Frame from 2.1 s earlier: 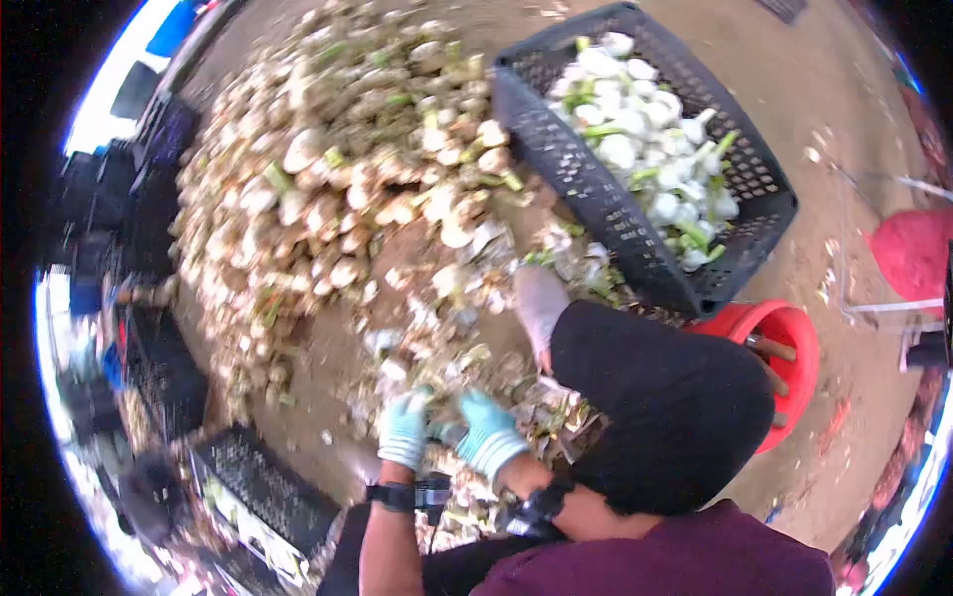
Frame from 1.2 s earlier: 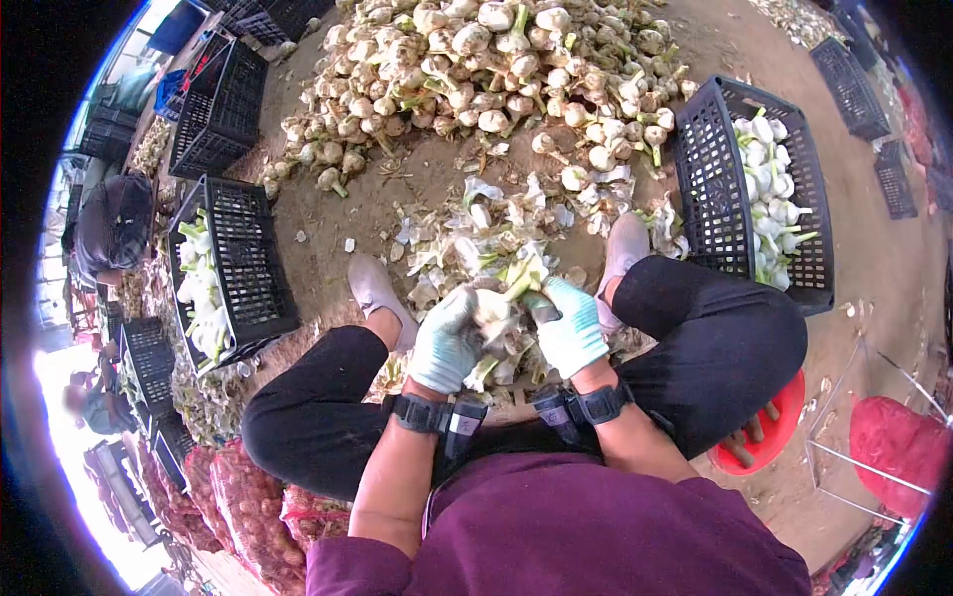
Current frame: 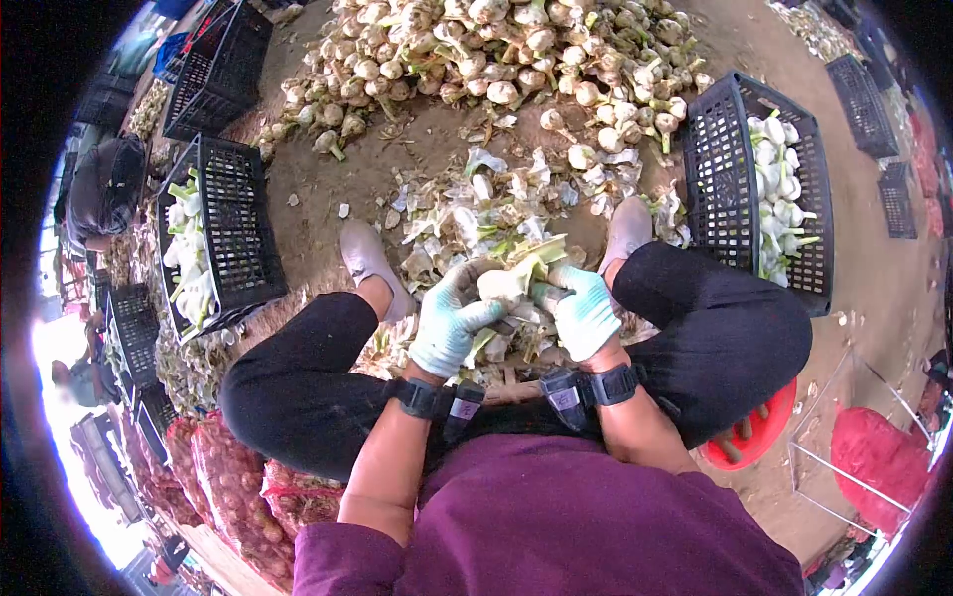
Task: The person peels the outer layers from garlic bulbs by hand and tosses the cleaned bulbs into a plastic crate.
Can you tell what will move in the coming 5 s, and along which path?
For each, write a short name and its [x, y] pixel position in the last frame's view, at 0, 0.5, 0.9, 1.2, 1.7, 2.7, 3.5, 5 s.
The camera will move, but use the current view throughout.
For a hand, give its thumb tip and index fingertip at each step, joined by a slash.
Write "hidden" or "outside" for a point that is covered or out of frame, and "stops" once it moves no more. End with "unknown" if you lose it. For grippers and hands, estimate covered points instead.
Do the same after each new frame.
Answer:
garlic bulb with stalk: [500, 286] [500, 292] [494, 284] [505, 272] [505, 280] [516, 268] [497, 288] [520, 218]
small peeling knife: hidden hidden hidden hidden hidden [575, 260] [544, 254] [580, 230]
left hand: [505, 304]/[497, 269] [490, 290]/[499, 270] [483, 288]/[496, 258] [512, 295]/[496, 249] [502, 283]/[506, 259] [507, 282]/[514, 240] [510, 310]/[499, 261] [494, 200]/[524, 190]
right hand: [534, 300]/[540, 276] [551, 279]/[542, 263] [525, 284]/[532, 271] [526, 284]/[536, 272] [546, 283]/[545, 262] [551, 286]/[549, 267] [524, 297]/[523, 260] [592, 235]/[587, 226]

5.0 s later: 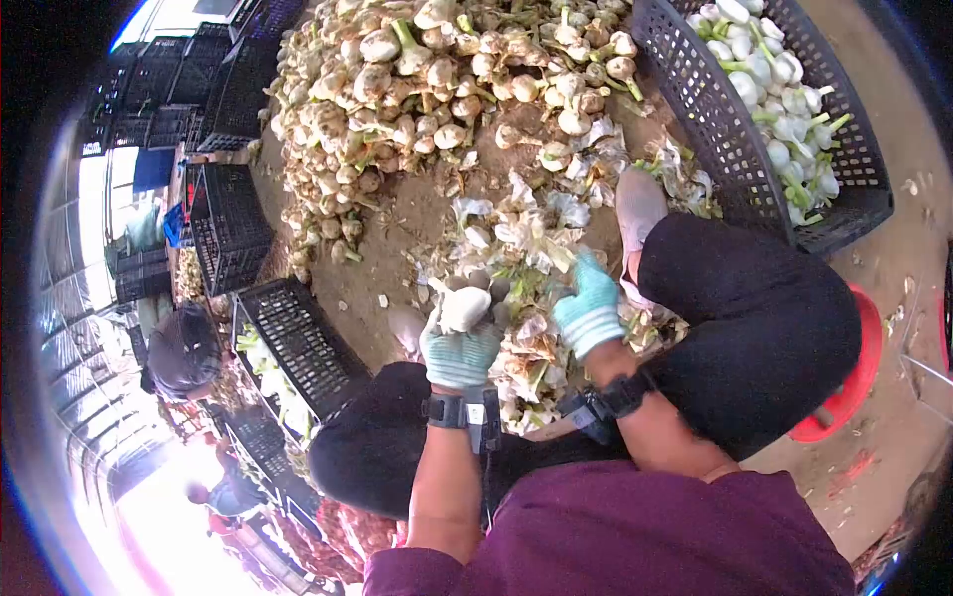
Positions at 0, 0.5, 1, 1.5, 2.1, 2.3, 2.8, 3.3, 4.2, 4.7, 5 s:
garlic bulb with stalk: [465, 307] [524, 242] hidden hidden hidden hidden hidden hidden hidden hidden hidden
garlic bulb with stalk: [554, 155] [554, 155] [554, 155] [518, 230] [491, 347] [478, 365] [461, 356] [476, 352] [457, 390] [473, 386] [467, 372]
small peeling knife: [560, 258] [602, 241] [583, 242] [557, 239] [533, 271] [521, 285] [492, 322] [496, 318] [549, 249] [489, 353] [499, 318]
left hand: [434, 303]/[455, 280] [506, 208]/[520, 212] [560, 167]/[553, 131] [538, 246]/[539, 225] [503, 364]/[479, 325] [443, 371]/[451, 329] [429, 352]/[462, 341] [477, 376]/[462, 329] [451, 421]/[452, 356] [457, 411]/[463, 361] [452, 393]/[454, 346]
right hand: [574, 258]/[566, 249] [579, 256]/[579, 243] [574, 256]/[570, 243] [543, 266]/[561, 246] [505, 339]/[509, 330] [501, 351]/[492, 338] [496, 345]/[494, 341] [499, 346]/[497, 336] [547, 295]/[546, 268] [489, 383]/[482, 357] [493, 371]/[491, 330]

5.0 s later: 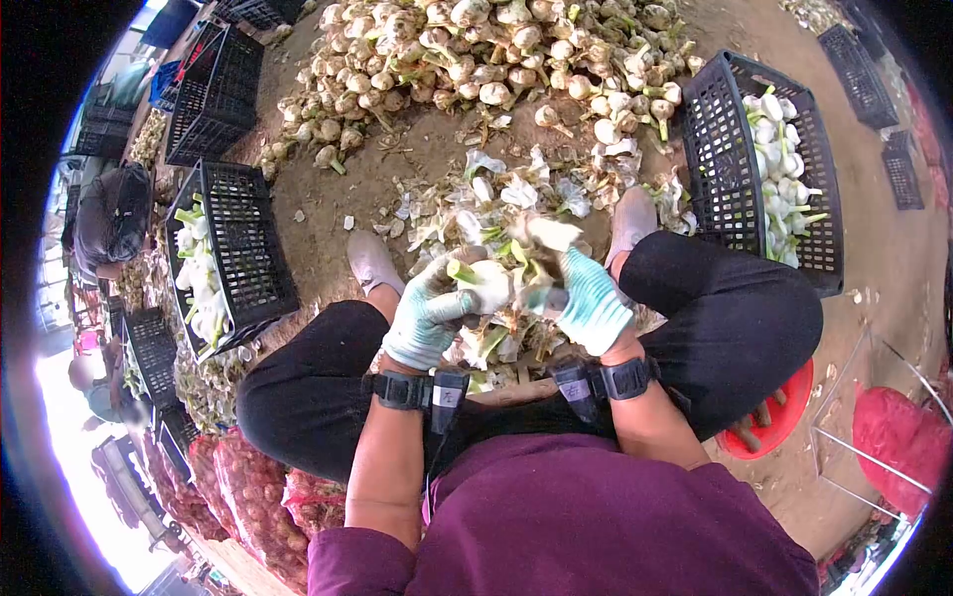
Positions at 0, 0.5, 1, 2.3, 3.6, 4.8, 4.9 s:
garlic bulb with stalk: [488, 285] [486, 273] [470, 264] [785, 187] hidden hidden hidden
garlic bulb with stalk: [545, 115] [545, 115] [545, 115] hidden [505, 281] [448, 268] [441, 257]
small peeling knife: [552, 235] [562, 242] [506, 281] [599, 216] hidden hidden [535, 225]
left hand: [480, 294]/[482, 254] [452, 254]/[477, 243] [421, 217]/[473, 216] [603, 117]/[596, 96] [522, 288]/[516, 259] [414, 223]/[475, 207] [409, 213]/[468, 200]
right hand: [527, 286]/[535, 247] [548, 267]/[551, 247] [512, 309]/[515, 289] [588, 228]/[584, 221] [540, 277]/[537, 272] [535, 273]/[546, 247] [521, 275]/[535, 218]

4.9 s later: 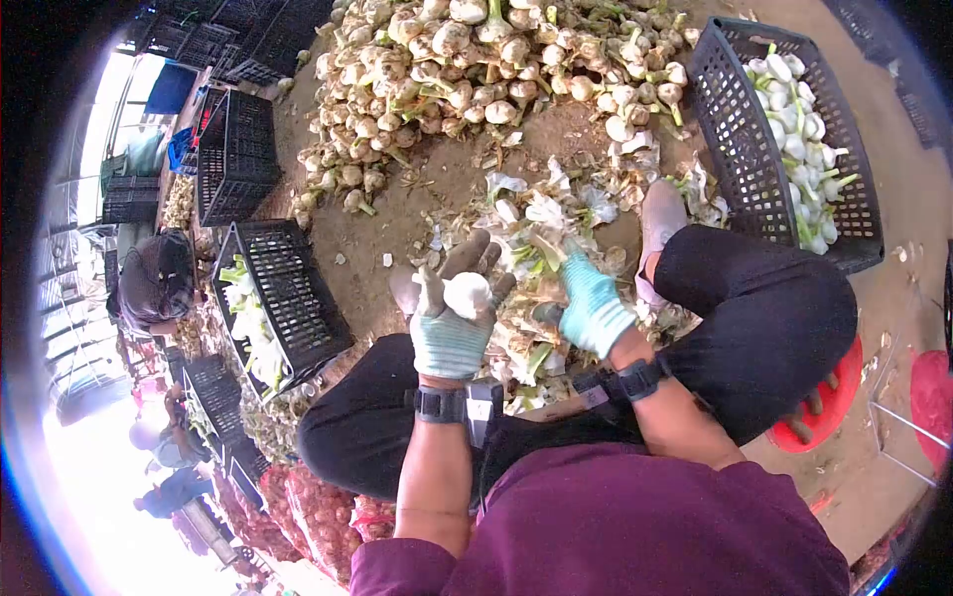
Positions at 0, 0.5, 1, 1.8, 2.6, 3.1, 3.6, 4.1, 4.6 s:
garlic bulb with stalk: [466, 294] [533, 254] [555, 268] [581, 207] hidden hidden hidden hidden hidden
garlic bulb with stalk: [619, 128] [619, 128] [619, 128] [619, 128] [623, 101] [583, 209] [531, 284] [520, 279] [531, 280]
small peeling knife: [549, 250] [565, 245] [585, 244] [621, 218] [618, 225] [618, 213] hidden hidden hidden
left hand: [417, 271]/[475, 242] [499, 230]/[525, 226] [536, 254]/[543, 251] [566, 198]/[569, 194] [629, 127]/[610, 117] [596, 222]/[590, 190] [544, 285]/[543, 243] [491, 258]/[510, 246] [511, 264]/[516, 243]
right hand: [544, 301]/[548, 243] [562, 273]/[557, 261] [575, 264]/[570, 268] [603, 238]/[599, 230] [607, 231]/[603, 231] [599, 225]/[601, 223] [559, 271]/[562, 266] [562, 271]/[561, 257] [568, 271]/[562, 261]

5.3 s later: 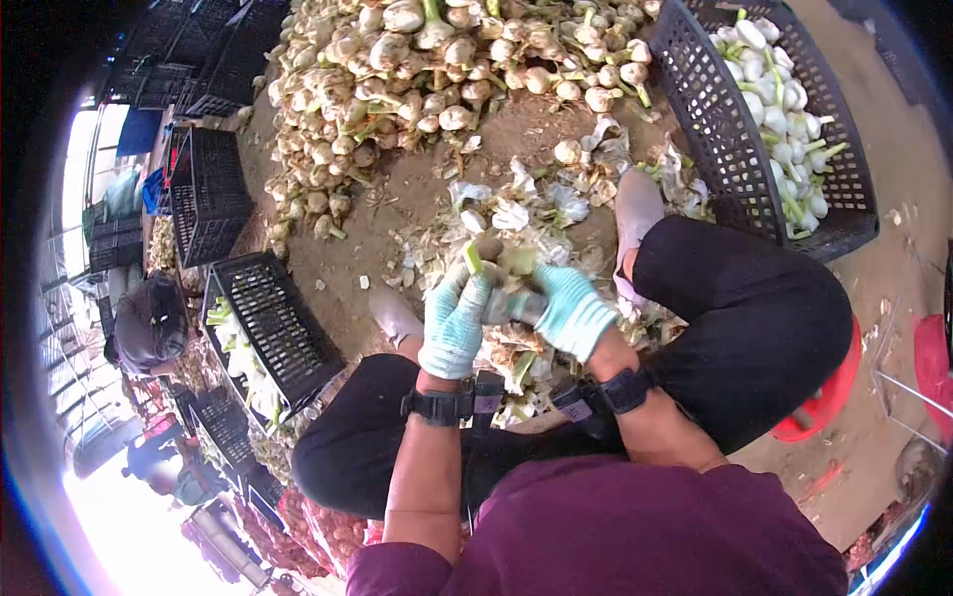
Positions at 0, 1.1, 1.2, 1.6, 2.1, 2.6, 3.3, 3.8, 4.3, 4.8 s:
garlic bulb with stalk: [493, 299] [775, 211] [820, 177] hidden hidden hidden hidden hidden hidden hidden
garlic bulb with stalk: [566, 150] [566, 150] [566, 150] [563, 165] [516, 282] [468, 314] [479, 302] [463, 304] [485, 318] [488, 304]
small peeling knife: [520, 262] [572, 240] [583, 232] [595, 232] [542, 251] [522, 268] hidden hidden [511, 282] [529, 270]
left hand: [477, 269]/[493, 269] [615, 69]/[628, 69] [578, 140]/[578, 109] [575, 169]/[574, 159] [532, 296]/[518, 260] [480, 325]/[459, 297] [459, 306]/[478, 283] [462, 296]/[462, 272] [470, 293]/[489, 284] [496, 291]/[487, 264]
right hand: [510, 296]/[509, 269] [563, 259]/[558, 250] [571, 247]/[569, 241] [581, 243]/[583, 229] [526, 274]/[532, 274] [511, 308]/[504, 290] [521, 304]/[519, 294] [511, 326]/[504, 306] [504, 319]/[503, 303] [511, 310]/[528, 285]

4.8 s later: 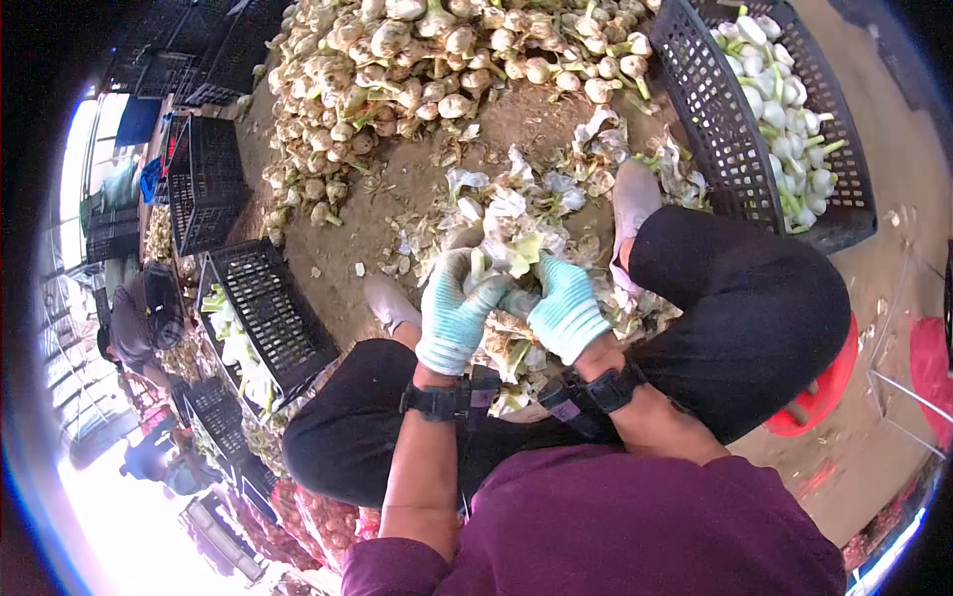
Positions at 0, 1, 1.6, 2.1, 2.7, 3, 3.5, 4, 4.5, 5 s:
garlic bulb with stalk: [567, 80] [569, 75] [507, 208] [472, 296] [478, 303] [479, 309] [470, 292] [466, 299] [470, 303] [473, 293]
small peeling knife: [526, 253] [555, 234] [573, 201] hidden hidden hidden hidden [528, 239] hidden hidden
left hand: [492, 273]/[484, 246] [573, 91]/[586, 76] [523, 191]/[525, 190] [478, 310]/[462, 279] [457, 309]/[463, 282] [447, 298]/[476, 287] [430, 289]/[459, 273] [454, 322]/[450, 273] [467, 325]/[458, 280] [466, 298]/[468, 269]
right hand: [506, 293]/[524, 268] [548, 249]/[545, 243] [561, 219]/[561, 221] [495, 293]/[492, 284] [491, 296]/[489, 292] [497, 297]/[498, 294] [506, 301]/[503, 295] [529, 262]/[533, 266] [504, 299]/[501, 288] [492, 309]/[500, 296]

